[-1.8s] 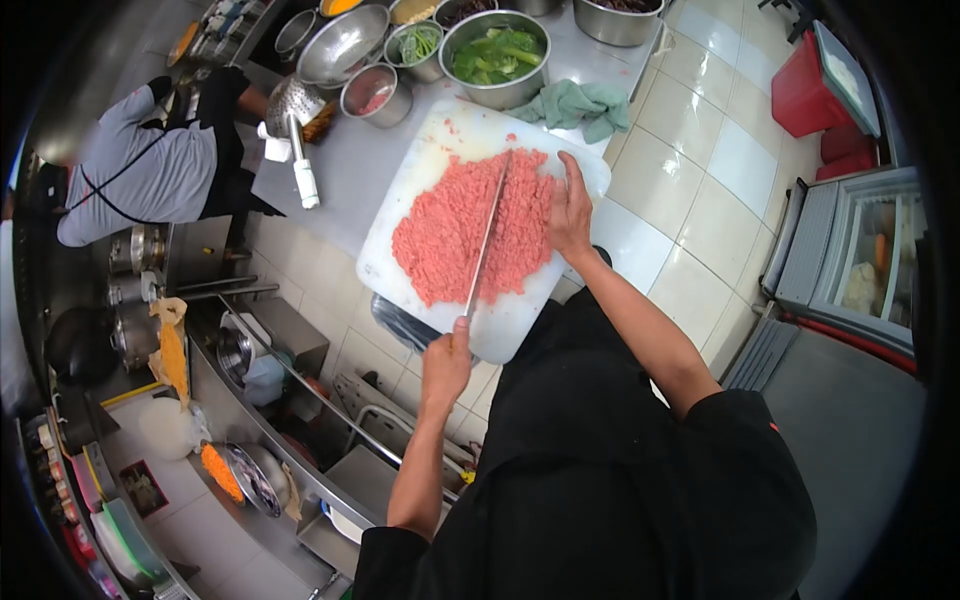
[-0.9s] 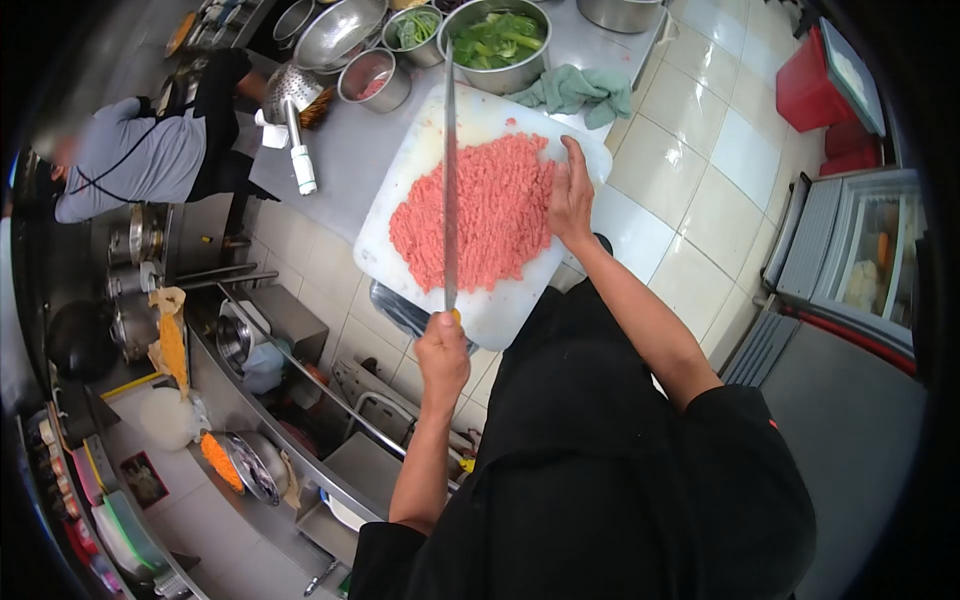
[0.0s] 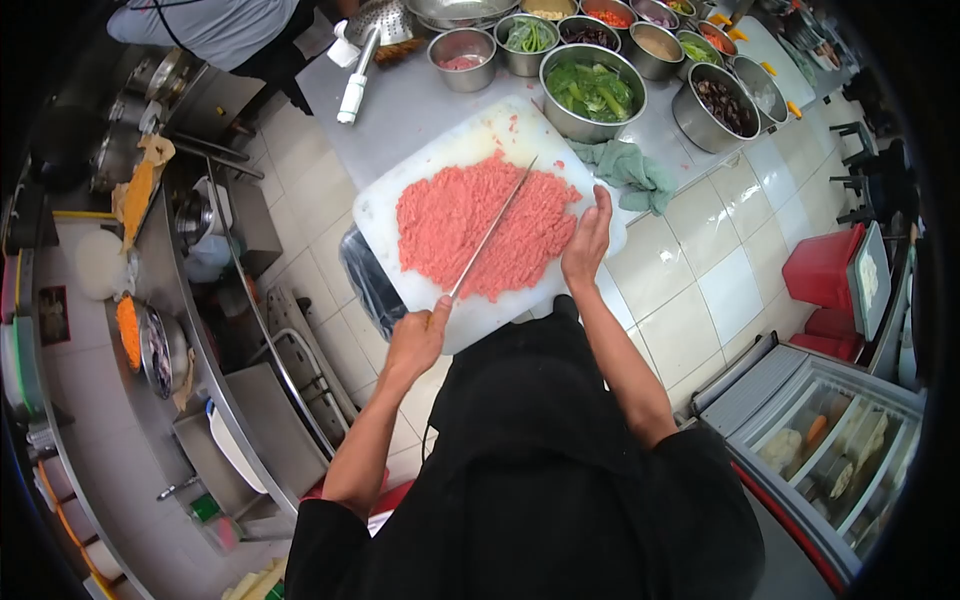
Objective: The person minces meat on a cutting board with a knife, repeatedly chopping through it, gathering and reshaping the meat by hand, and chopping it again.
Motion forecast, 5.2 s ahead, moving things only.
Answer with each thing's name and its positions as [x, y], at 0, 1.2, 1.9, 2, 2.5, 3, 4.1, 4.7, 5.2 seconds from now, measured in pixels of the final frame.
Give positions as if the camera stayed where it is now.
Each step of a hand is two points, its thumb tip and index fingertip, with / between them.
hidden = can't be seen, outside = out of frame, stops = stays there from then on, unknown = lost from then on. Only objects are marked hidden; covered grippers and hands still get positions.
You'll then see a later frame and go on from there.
long knife with yellow handle: [477, 255] [433, 253] [443, 263] [416, 239] [476, 280] [478, 263] [404, 330] [418, 317] [452, 275]
pile of pink minced meat: [485, 226] [485, 226] [485, 226] [485, 226] [485, 226] [485, 226] [485, 226] [462, 231] [477, 225]
left hand: [443, 298]/[433, 333] [430, 329]/[442, 364] [444, 319]/[456, 351] [437, 323]/[458, 345] [482, 323]/[485, 351] [488, 326]/[502, 361] [403, 367]/[440, 387] [401, 332]/[429, 365] [464, 329]/[468, 358]
right hand: [592, 208]/[601, 187] [552, 193]/[567, 165] unknown

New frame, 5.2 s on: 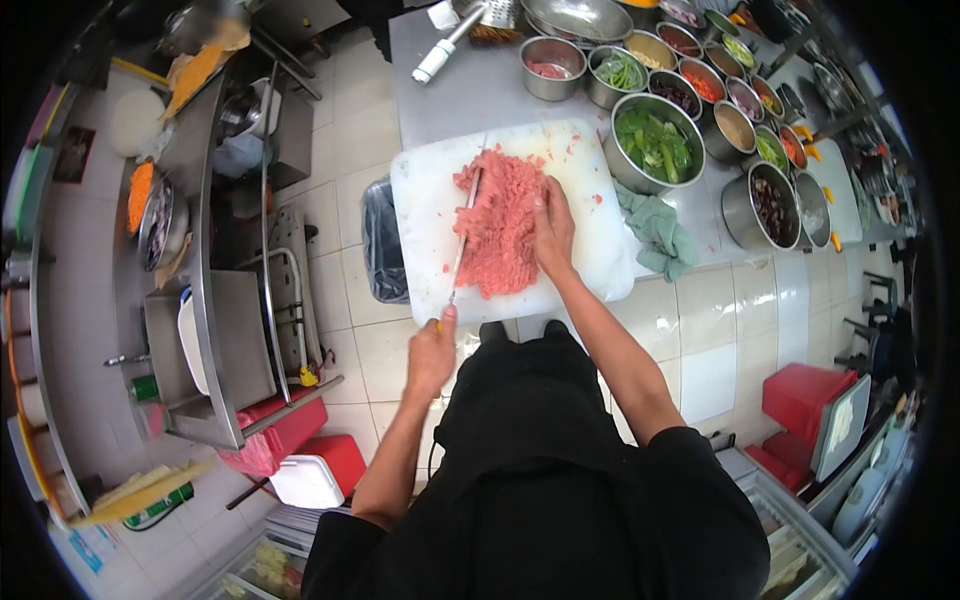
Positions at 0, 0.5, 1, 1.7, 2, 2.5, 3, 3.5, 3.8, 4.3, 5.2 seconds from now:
long knife with yellow handle: [459, 258] [456, 281] [448, 247] [456, 242] [418, 242] [461, 250] [454, 236] [424, 268] [438, 286] [441, 299] [446, 256]
left hand: [451, 312]/[443, 339] [470, 343]/[451, 364] [451, 333]/[430, 346] [439, 311]/[424, 322] [421, 297]/[409, 309] [445, 313]/[432, 310] [427, 303]/[413, 297] [429, 346]/[416, 353] [457, 356]/[444, 370] [483, 357]/[474, 373] [446, 324]/[431, 328]
right hand: [536, 200]/[549, 179] [518, 179]/[522, 148] [437, 312]/[412, 278] [502, 178]/[507, 142] [504, 216]/[549, 175] [492, 208]/[529, 176] [519, 210]/[543, 179] [509, 309]/[467, 272] [448, 248]/[445, 223] [526, 147]/[524, 128] [561, 196]/[572, 168]

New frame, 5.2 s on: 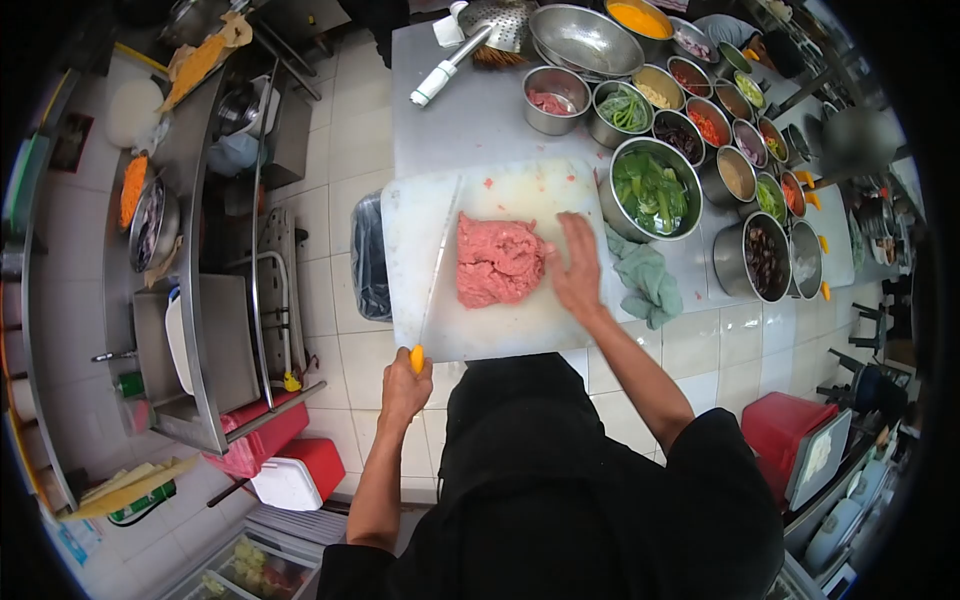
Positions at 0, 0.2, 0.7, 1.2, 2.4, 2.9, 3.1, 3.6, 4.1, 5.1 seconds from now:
long knife with yellow handle: [432, 292] [434, 292] [434, 289] [438, 301] [422, 290] [403, 283] [398, 281] [410, 281] [424, 275] [424, 272]
pile of pink minced meat: [498, 262] [498, 262] [498, 262] [498, 262] [499, 265] [504, 247] [500, 268] [487, 269] [484, 283] [486, 275]
left hand: [428, 360]/[414, 362] [431, 359]/[417, 361] [437, 363]/[423, 367] [453, 372]/[440, 381] [429, 363]/[417, 369] [413, 359]/[403, 364] [404, 355]/[395, 360] [407, 351]/[395, 353] [419, 346]/[404, 350] [414, 339]/[403, 344]
right hand: [550, 245]/[564, 216] [552, 230]/[562, 205] [543, 198]/[553, 171] [487, 193]/[482, 177] [461, 287]/[448, 220] [474, 261]/[468, 234] [457, 288]/[456, 252] [474, 247]/[504, 215] [465, 300]/[492, 261] [492, 298]/[493, 254]

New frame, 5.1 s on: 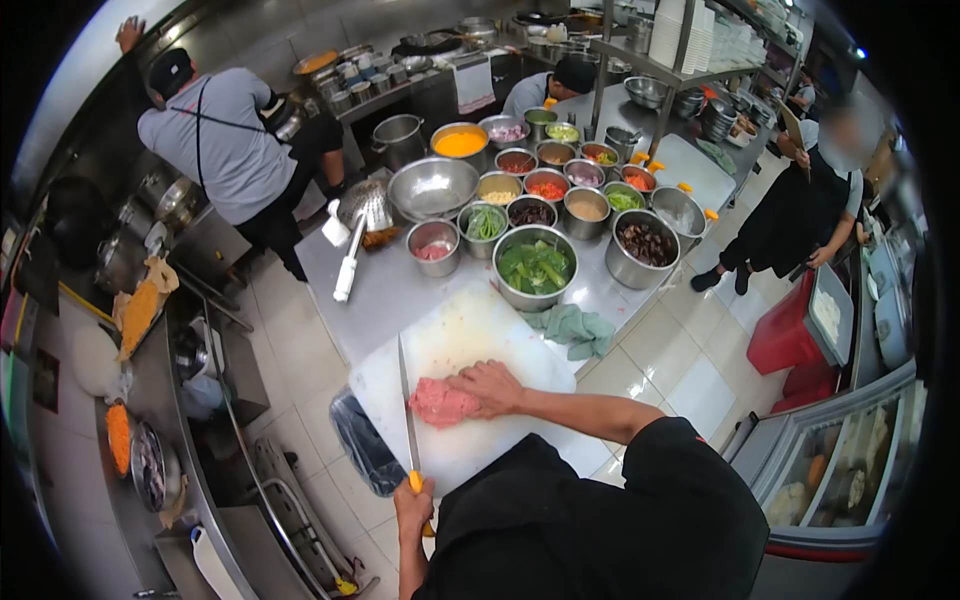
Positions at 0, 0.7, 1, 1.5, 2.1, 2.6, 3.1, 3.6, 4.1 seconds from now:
long knife with yellow handle: [410, 424] [395, 425] [396, 422] [397, 420] [395, 420] [407, 415] [403, 404] [429, 399] [419, 385]
pile of pink minced meat: [454, 399] [460, 375] [457, 382] stops
left hand: [429, 478]/[423, 488] [409, 478]/[403, 487] [409, 474]/[401, 484] [407, 472]/[398, 481] [389, 461]/[402, 483] [404, 453]/[408, 479] [399, 454]/[415, 481] [424, 442]/[426, 465] [413, 433]/[426, 456]
right hand: [469, 414]/[451, 381] [410, 396]/[412, 372] [414, 403]/[409, 384] [449, 379]/[449, 365] [450, 394]/[453, 370] [450, 393]/[454, 368] [451, 392]/[456, 366] [450, 393]/[458, 362] [453, 393]/[462, 360]

